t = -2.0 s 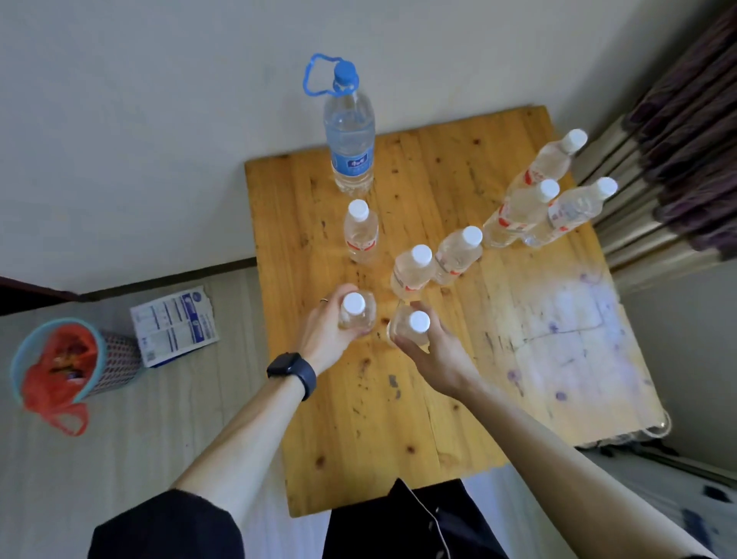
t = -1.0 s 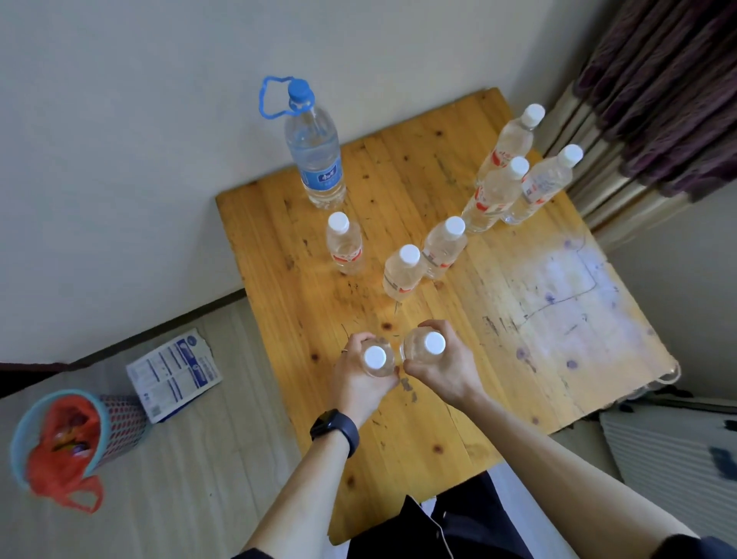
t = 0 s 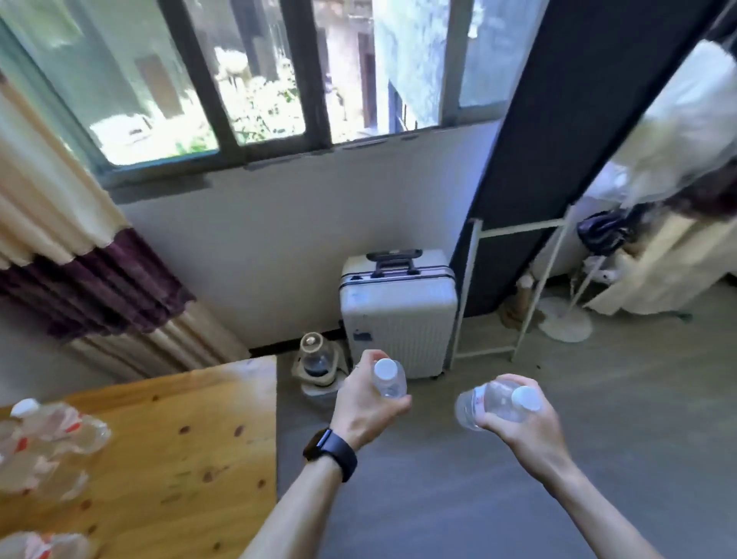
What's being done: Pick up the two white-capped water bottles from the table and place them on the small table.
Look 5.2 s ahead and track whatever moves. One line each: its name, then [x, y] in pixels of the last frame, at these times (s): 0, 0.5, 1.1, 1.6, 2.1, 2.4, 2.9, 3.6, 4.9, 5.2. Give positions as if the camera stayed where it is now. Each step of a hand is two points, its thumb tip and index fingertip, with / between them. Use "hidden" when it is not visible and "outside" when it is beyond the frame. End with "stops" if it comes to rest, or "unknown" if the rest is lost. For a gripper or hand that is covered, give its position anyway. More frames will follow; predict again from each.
white-capped water bottle: [389, 379] outside outside outside outside outside outside outside outside outside
white-capped water bottle: [495, 405] outside outside outside outside outside outside outside outside outside
left hand: [410, 398]/[388, 369] outside outside outside outside outside outside outside outside outside
right hand: [473, 415]/[496, 385] outside outside outside outside outside outside outside outside outside

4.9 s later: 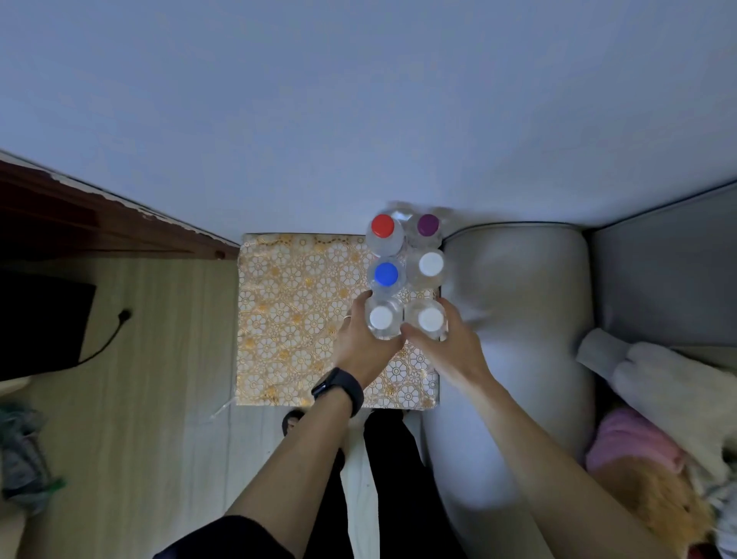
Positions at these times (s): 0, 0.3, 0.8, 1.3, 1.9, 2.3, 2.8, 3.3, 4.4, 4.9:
right hand: [405, 327]/[424, 301] [408, 318]/[429, 292] [411, 318]/[433, 291] [406, 324]/[426, 295] [407, 322]/[427, 297] [410, 323]/[427, 296] [414, 324]/[429, 297] [414, 337]/[459, 297] unknown

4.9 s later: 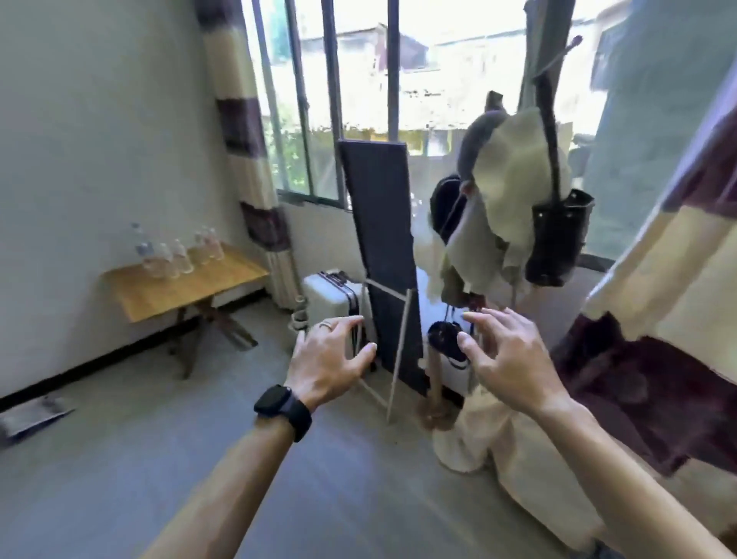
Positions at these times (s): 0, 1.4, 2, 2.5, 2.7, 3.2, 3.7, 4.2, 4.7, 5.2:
white-capped water bottle: [182, 257] [182, 257] [182, 257] [182, 257] [182, 257] [182, 257] [182, 258] [188, 265] [188, 266] [198, 259]
left hand: [373, 343]/[361, 318] [146, 228]/[136, 222] [150, 220]/[143, 217] [165, 237]/[160, 237] [165, 241]/[160, 242] [164, 248]/[151, 249] [167, 255]/[161, 254] [168, 259]/[161, 256] [170, 258]/[164, 257] [177, 251]/[174, 250]
right hand: [462, 337]/[463, 316] [196, 209]/[196, 202] [182, 205]/[184, 202] [190, 225]/[193, 225] [187, 230]/[190, 230] [174, 242]/[183, 239] [171, 248]/[178, 246] [175, 255]/[185, 250] [177, 258]/[181, 253] [186, 247]/[193, 245]

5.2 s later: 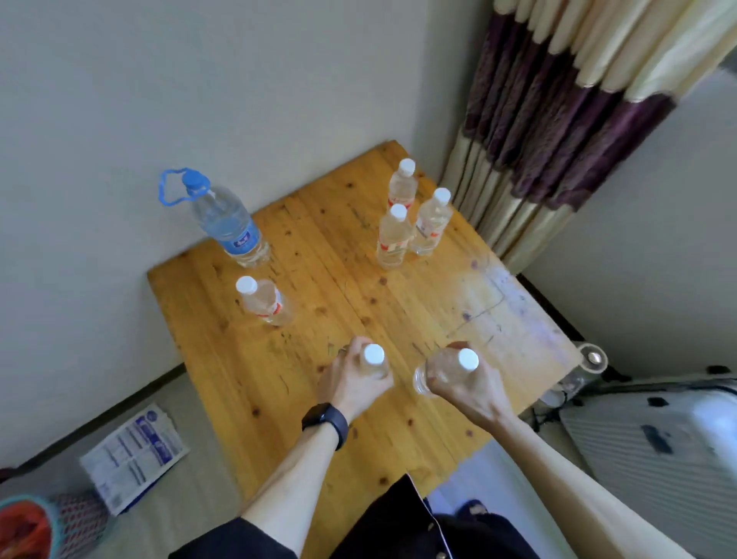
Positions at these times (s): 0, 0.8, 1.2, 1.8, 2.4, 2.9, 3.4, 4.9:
white-capped water bottle: [373, 362] outside hidden hidden hidden hidden hidden hidden
white-capped water bottle: [444, 370] outside hidden hidden hidden hidden hidden hidden
left hand: [392, 371]/[374, 349] outside unknown
right hand: [432, 378]/[448, 355] outside unknown

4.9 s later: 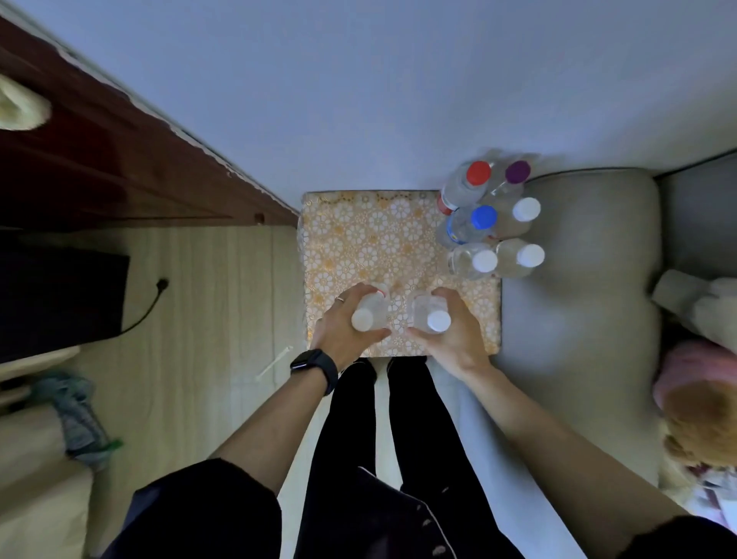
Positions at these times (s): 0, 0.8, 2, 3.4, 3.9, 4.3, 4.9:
white-capped water bottle: [370, 312] [394, 261] [393, 181] hidden hidden hidden hidden
white-capped water bottle: [430, 313] [427, 269] [433, 175] hidden hidden hidden hidden
left hand: [392, 331]/[378, 289] [391, 263]/[389, 246] [397, 203]/[376, 159] outside unknown
right hand: [405, 331]/[432, 297] [423, 271]/[446, 258] [422, 182]/[449, 141] unknown

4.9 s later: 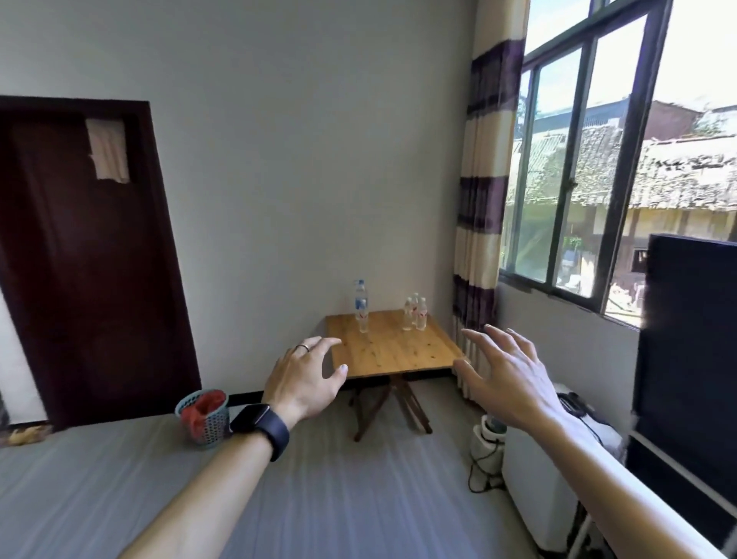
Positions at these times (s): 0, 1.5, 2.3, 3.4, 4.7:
white-capped water bottle: [362, 316] [362, 316] [362, 316] [369, 317] [378, 334]
white-capped water bottle: [408, 315] [408, 315] [408, 315] [397, 322] [391, 333]
left hand: [344, 366]/[339, 341] [368, 306]/[366, 304] [370, 301]/[363, 299] [371, 302]/[367, 303] [385, 319]/[380, 319]
right hand: [457, 359]/[464, 326] [404, 292]/[408, 292] [404, 296]/[409, 293] [397, 307]/[398, 305] [385, 318]/[388, 317]

